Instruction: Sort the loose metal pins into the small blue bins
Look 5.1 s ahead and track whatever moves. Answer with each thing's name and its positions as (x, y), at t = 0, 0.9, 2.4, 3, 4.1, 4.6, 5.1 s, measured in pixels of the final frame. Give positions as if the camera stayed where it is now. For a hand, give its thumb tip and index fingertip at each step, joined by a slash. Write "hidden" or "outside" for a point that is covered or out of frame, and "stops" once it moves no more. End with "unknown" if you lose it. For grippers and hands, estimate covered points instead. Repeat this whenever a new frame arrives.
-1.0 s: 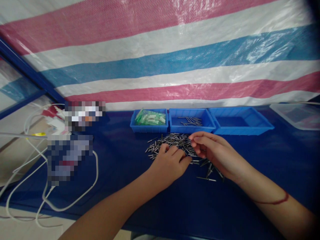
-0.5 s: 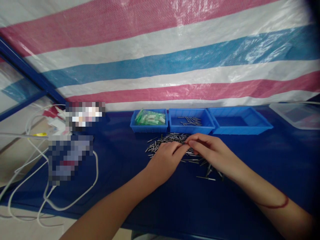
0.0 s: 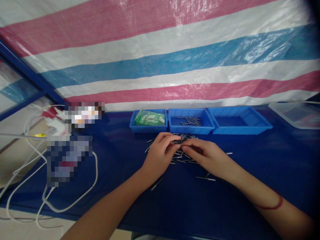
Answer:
small metal pin: hidden hidden hidden hidden (183, 148) (183, 143) (191, 121)
left hand: (178, 146)/(181, 139) (187, 152)/(183, 155) (181, 153)/(185, 151) (184, 155)/(181, 155) (184, 150)/(182, 149) (182, 146)/(178, 147) (179, 147)/(180, 137)
right hand: (183, 148)/(182, 153) (183, 149)/(184, 151) (207, 119)/(200, 121) (191, 139)/(188, 142) (187, 151)/(181, 150) (189, 147)/(183, 144) (199, 123)/(193, 124)

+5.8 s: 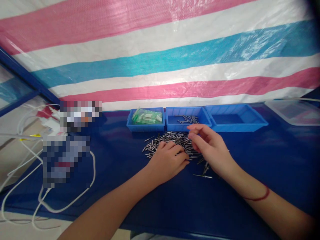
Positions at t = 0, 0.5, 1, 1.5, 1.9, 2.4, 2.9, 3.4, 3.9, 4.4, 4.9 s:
small metal pin: hidden hidden (178, 142) (178, 141) (179, 144) (193, 116) hidden hidden hidden hidden hidden
left hand: (190, 162)/(187, 160) (185, 154)/(183, 154) (177, 143)/(176, 142) (176, 143)/(177, 141) (177, 144)/(181, 146) (176, 144)/(178, 139) (189, 165)/(192, 161) (185, 158)/(189, 156) (186, 160)/(185, 159) (183, 156)/(187, 153) (185, 157)/(188, 153)
right hand: (189, 134)/(188, 129) (186, 138)/(182, 139) (179, 146)/(177, 153) (180, 144)/(177, 141) (183, 148)/(179, 144) (195, 124)/(194, 116) (192, 129)/(190, 122) (189, 132)/(188, 128) (186, 134)/(186, 131) (184, 135)/(184, 132) (183, 136)/(183, 133)

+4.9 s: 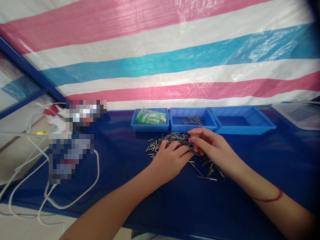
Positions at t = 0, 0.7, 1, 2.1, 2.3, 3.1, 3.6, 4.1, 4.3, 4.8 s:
small metal pin: hidden hidden hidden hidden (188, 150) (185, 142) (184, 142) (187, 138) (192, 130) hidden
left hand: (190, 158)/(193, 154) (186, 159)/(187, 158) (185, 156)/(189, 155) (189, 157)/(189, 155) (189, 155)/(188, 150) (188, 149)/(189, 148) (184, 146)/(182, 145) (179, 143)/(179, 135) (180, 143)/(181, 137) (188, 158)/(193, 157)
right hand: (189, 137)/(188, 134) (189, 139)/(187, 136) (189, 139)/(187, 137) (194, 153)/(195, 157) (193, 152)/(193, 154) (188, 145)/(185, 144) (192, 145)/(184, 143) (190, 139)/(188, 145) (195, 131)/(194, 138) (202, 126)/(197, 126)

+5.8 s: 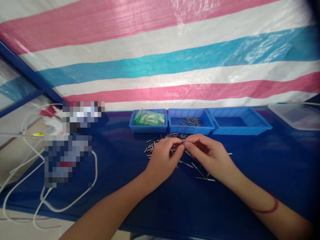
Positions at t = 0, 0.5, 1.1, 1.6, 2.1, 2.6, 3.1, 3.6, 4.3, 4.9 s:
small metal pin: (184, 141) (182, 146) (200, 118) hidden hidden hidden hidden hidden hidden hidden
small metal pin: hidden hidden hidden hidden (183, 142) (183, 143) (185, 144) (194, 126) hidden hidden
left hand: (183, 147)/(184, 145) (185, 149)/(184, 149) (182, 148)/(185, 145) (185, 154)/(184, 153) (182, 147)/(182, 147) (182, 144)/(182, 143) (182, 145)/(185, 145) (180, 143)/(184, 137) (187, 153)/(185, 153) (182, 146)/(181, 147)
right hand: (186, 144)/(184, 145) (187, 148)/(181, 146) (204, 120)/(199, 125) (195, 131)/(190, 131) (186, 144)/(182, 145) (183, 146)/(182, 151) (186, 148)/(187, 147) (197, 126)/(196, 134) (192, 135)/(188, 136) (186, 147)/(184, 152)

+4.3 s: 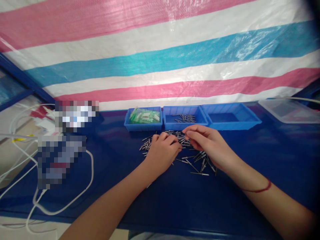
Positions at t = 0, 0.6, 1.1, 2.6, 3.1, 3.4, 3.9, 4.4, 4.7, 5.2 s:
small metal pin: hidden hidden hidden hidden (182, 149) (181, 143) (177, 141) (179, 141) (178, 144) hidden
left hand: (182, 150)/(180, 150) (177, 143)/(176, 144) (176, 141)/(176, 140) (180, 150)/(180, 148) (181, 150)/(180, 151) (179, 145)/(179, 141) (176, 141)/(176, 141) (176, 142)/(178, 142) (177, 143)/(179, 148) (172, 144)/(177, 143)
right hand: (186, 132)/(182, 133) (180, 144)/(179, 149) (178, 141)/(176, 143) (189, 131)/(186, 130) (187, 150)/(188, 154) (183, 146)/(183, 150) (178, 144)/(177, 150) (180, 144)/(182, 144) (180, 146)/(179, 146) (195, 123)/(194, 111)

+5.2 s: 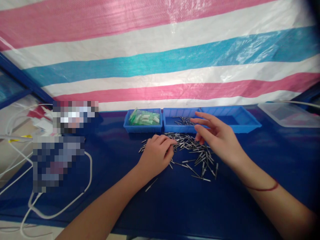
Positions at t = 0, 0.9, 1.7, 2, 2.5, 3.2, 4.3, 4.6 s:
left hand: (172, 147)/(177, 145) (176, 146)/(172, 146) (179, 150)/(174, 147) (178, 151)/(174, 149) (174, 153)/(174, 152) (175, 143)/(177, 143) (179, 145)/(176, 145) (177, 144)/(175, 146)
right hand: (195, 126)/(194, 114) (184, 139)/(180, 135) (182, 141)/(179, 137) (182, 142)/(179, 138) (181, 143)/(178, 139) (179, 145)/(177, 145) (183, 143)/(178, 142) (182, 143)/(179, 146)

